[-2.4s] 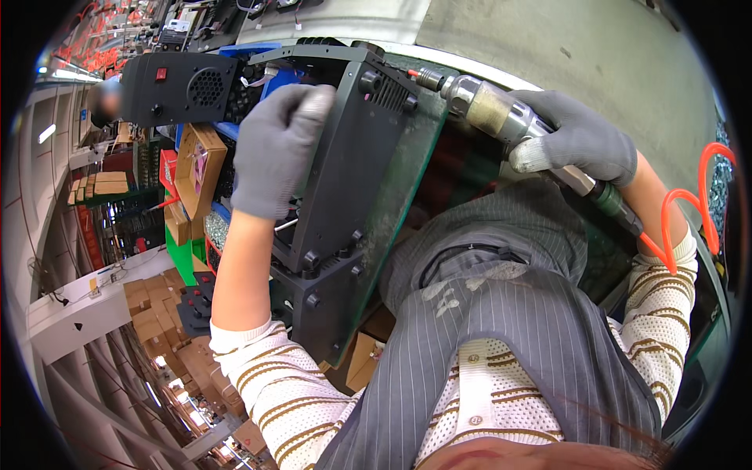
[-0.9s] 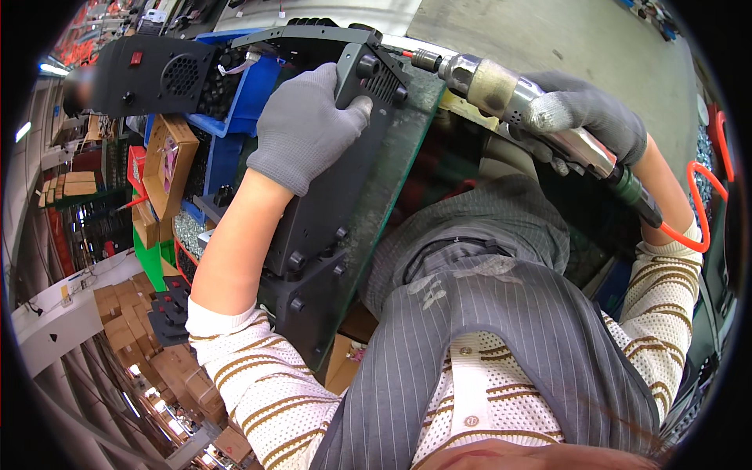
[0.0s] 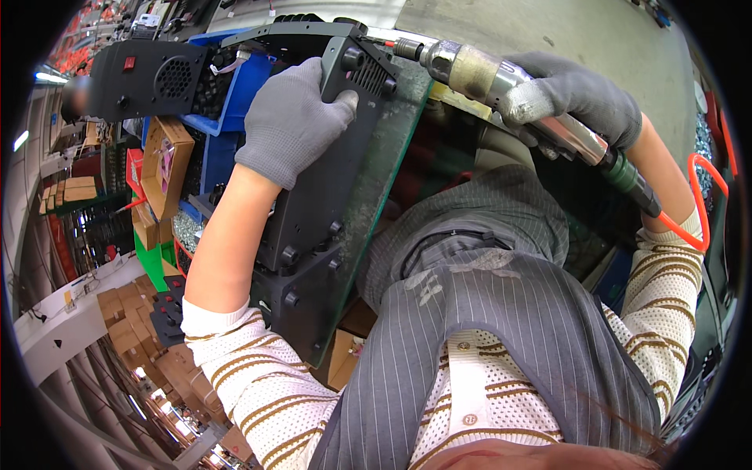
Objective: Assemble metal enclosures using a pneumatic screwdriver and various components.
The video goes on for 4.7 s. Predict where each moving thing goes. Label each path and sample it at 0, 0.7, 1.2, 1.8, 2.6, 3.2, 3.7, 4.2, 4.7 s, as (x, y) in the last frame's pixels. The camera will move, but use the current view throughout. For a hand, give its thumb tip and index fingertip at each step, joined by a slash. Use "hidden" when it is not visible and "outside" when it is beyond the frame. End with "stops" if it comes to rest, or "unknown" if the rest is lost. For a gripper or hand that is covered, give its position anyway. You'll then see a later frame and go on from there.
pneumatic screwdriver with orange hose: (526, 103) (526, 102) (501, 183) (481, 191) (451, 186) (519, 130) (511, 121) (514, 115) (513, 156)
black metal enclosure: (317, 147) (319, 148) (302, 143) (302, 143) (302, 143) (317, 146) (319, 150) (318, 145) (314, 154)
left hand: (355, 95)/(328, 88) (355, 95)/(329, 86) (253, 116)/(270, 108) (251, 120)/(260, 96) (244, 93)/(282, 78) (359, 89)/(327, 89) (358, 103)/(338, 105) (353, 107)/(333, 104) (284, 137)/(293, 145)
right hand: (517, 106)/(498, 116) (491, 121)/(490, 106) (484, 205)/(472, 175) (479, 234)/(445, 177) (456, 244)/(410, 168) (512, 152)/(491, 119) (498, 133)/(487, 122) (489, 135)/(485, 111) (500, 177)/(485, 149)

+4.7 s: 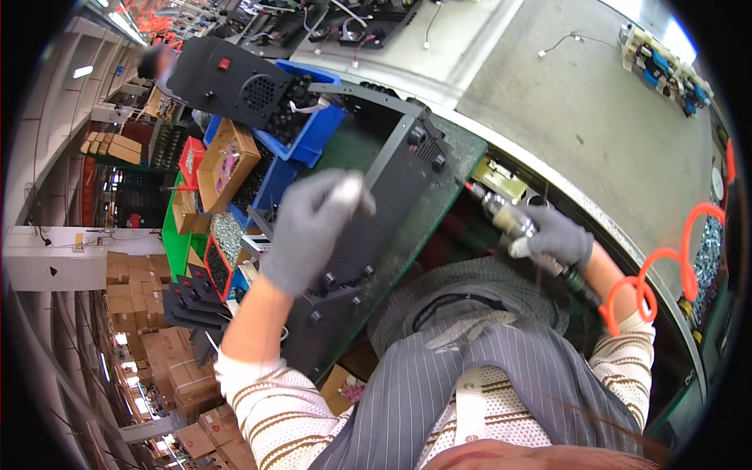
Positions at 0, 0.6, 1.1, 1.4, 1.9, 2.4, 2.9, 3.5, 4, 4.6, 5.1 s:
pneumatic screwdriver with orange hose: (529, 239) (513, 249) (531, 280) (520, 285) (520, 282) (529, 253) (529, 211) (528, 216) (524, 210) (509, 244) (505, 244)
black metal enclosure: (376, 194) (376, 194) (376, 194) (376, 194) (376, 194) (376, 194) (375, 204) (379, 214) (371, 208) (376, 179) (377, 186)
left hand: (359, 185)/(359, 192) (424, 257)/(430, 242) (405, 224)/(421, 206) (401, 228)/(416, 216) (408, 222)/(422, 212) (400, 231)/(422, 231) (392, 196)/(378, 186) (382, 220)/(375, 216) (380, 216)/(379, 212) (390, 177)/(352, 177) (398, 285)/(414, 274)
right hand: (514, 254)/(508, 229) (499, 264)/(500, 247) (524, 315)/(503, 261) (511, 316)/(497, 277) (510, 314)/(498, 275) (516, 277)/(508, 244) (513, 224)/(507, 197) (514, 233)/(507, 201) (504, 224)/(509, 200) (493, 260)/(493, 229) (487, 260)/(489, 231)

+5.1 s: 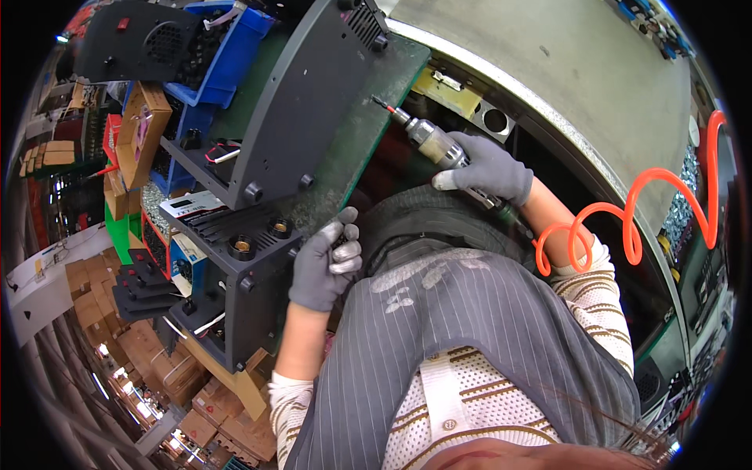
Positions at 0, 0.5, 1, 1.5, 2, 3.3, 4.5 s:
pneumatic screwdriver with orange hose: (461, 164) (454, 232) (423, 265) (403, 282) (374, 292) (424, 264) (419, 275)
left hand: (337, 225)/(354, 209) (316, 208)/(334, 188) (292, 219)/(310, 202) (288, 252)/(313, 234) (216, 299)/(220, 298) (317, 244)/(329, 223) (306, 244)/(325, 237)
right hand: (440, 184)/(440, 151) (451, 272)/(437, 230) (419, 309)/(402, 254) (400, 325)/(377, 276) (370, 335)/(359, 292) (419, 305)/(404, 249) (422, 313)/(392, 270)

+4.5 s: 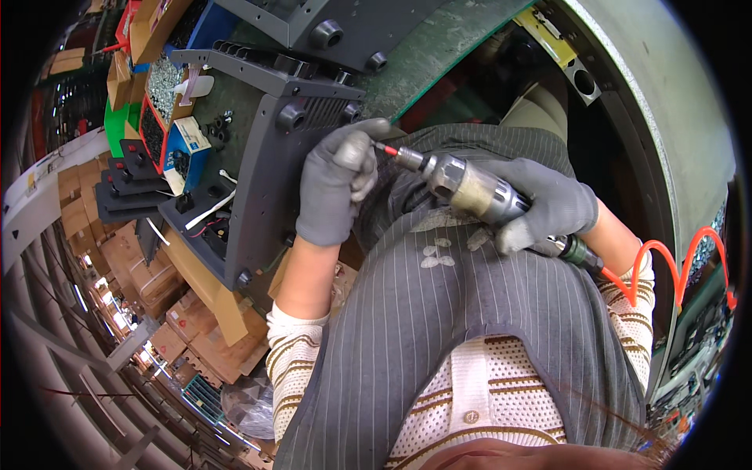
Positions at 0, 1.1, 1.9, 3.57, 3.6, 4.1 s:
pneumatic screwdriver with orange hose: (499, 206) (456, 195) (501, 198) (473, 172) (471, 171) (440, 164)
black metal enclosure: (261, 176) (272, 180) (268, 169) (268, 169) (268, 169) (280, 171)
left hand: (363, 132)/(387, 131) (294, 159)/(289, 148) (366, 133)/(391, 121) (215, 112)/(241, 116) (227, 97)/(250, 102) (339, 131)/(348, 105)
right hand: (498, 253)/(461, 192) (442, 211)/(441, 172) (498, 234)/(481, 175) (462, 204)/(448, 160) (462, 205)/(445, 159) (452, 194)/(447, 159)

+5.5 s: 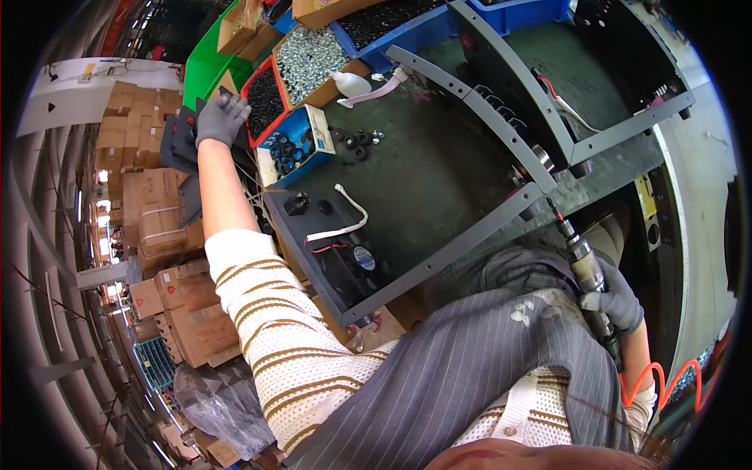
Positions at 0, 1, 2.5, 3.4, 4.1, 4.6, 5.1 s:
pneumatic screwdriver with orange hose: (593, 286) (676, 319) (704, 268) stops
black metal enclosure: (570, 76) (685, 114) hidden hidden hidden hidden hidden
black metal enclosure: (423, 217) (423, 217) (392, 217) (705, 202) hidden hidden hidden
left hand: (222, 95)/(227, 93) (691, 79)/(664, 34) (302, 242)/(313, 236) unknown
right hand: (584, 307)/(577, 256) (661, 279)/(650, 283) (556, 279)/(568, 232) unknown

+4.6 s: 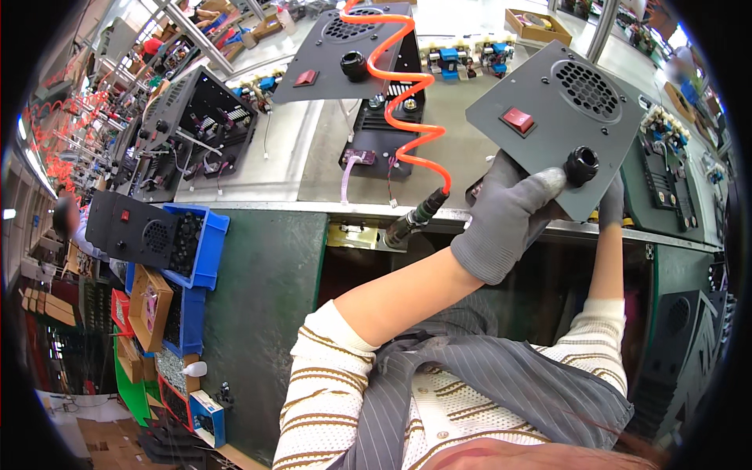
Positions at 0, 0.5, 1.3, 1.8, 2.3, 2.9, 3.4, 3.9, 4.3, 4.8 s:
black metal enclosure: (550, 147) (516, 114) (357, 103) stops
red rocker switch: hidden hidden hidden hidden hidden (513, 173) (513, 173) (513, 173) (514, 169) (465, 165)
handful of black plastic parts: hidden hidden hidden hidden hidden (481, 149) (481, 149) (472, 135) (461, 141) (446, 151)
left hand: (563, 174)/(557, 139) (488, 223)/(478, 220) (272, 266)/(260, 253) (269, 266)/(257, 253) (260, 267)/(252, 254) (310, 281)/(314, 270) (517, 183)/(519, 165) (500, 162)/(500, 141) (477, 144)/(479, 137) (442, 159)/(440, 140)
right hand: (609, 157)/(599, 153) (528, 172)/(533, 149) (576, 171)/(585, 174) (532, 168)/(542, 171) (476, 172)/(486, 171) (525, 166)/(534, 157) (524, 165)/(530, 152) (536, 155)/(528, 150) (511, 177)/(517, 164) (470, 165)/(463, 167)

